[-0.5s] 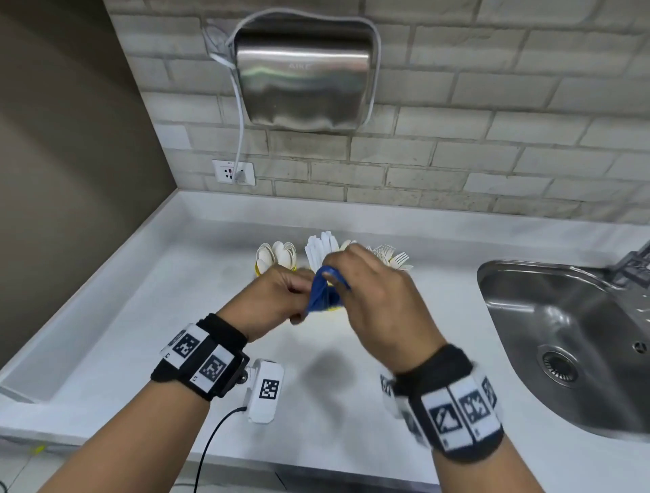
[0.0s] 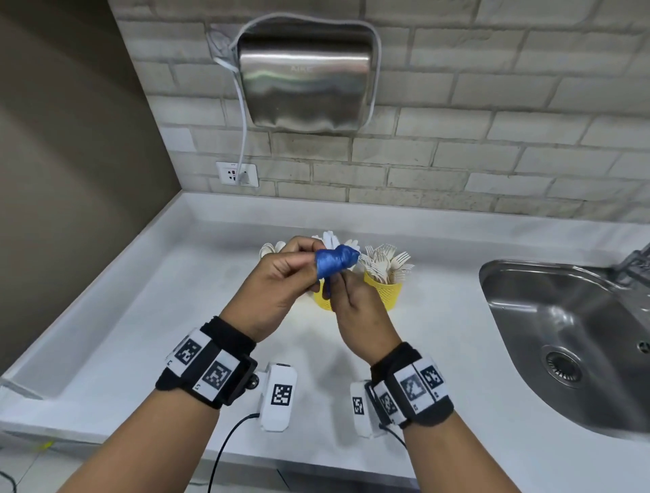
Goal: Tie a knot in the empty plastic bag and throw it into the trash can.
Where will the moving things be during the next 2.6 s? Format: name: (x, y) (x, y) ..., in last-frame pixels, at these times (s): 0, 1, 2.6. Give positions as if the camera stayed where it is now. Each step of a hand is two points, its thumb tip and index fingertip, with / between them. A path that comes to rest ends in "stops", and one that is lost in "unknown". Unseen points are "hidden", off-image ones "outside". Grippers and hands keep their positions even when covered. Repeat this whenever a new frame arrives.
blue plastic bag: (335, 261) (343, 274) (306, 287)
left hand: (324, 265)/(334, 266) (333, 272)/(339, 289) (299, 287)/(306, 284)
right hand: (333, 273)/(327, 296) (341, 264)/(330, 260) (309, 261)/(299, 275)

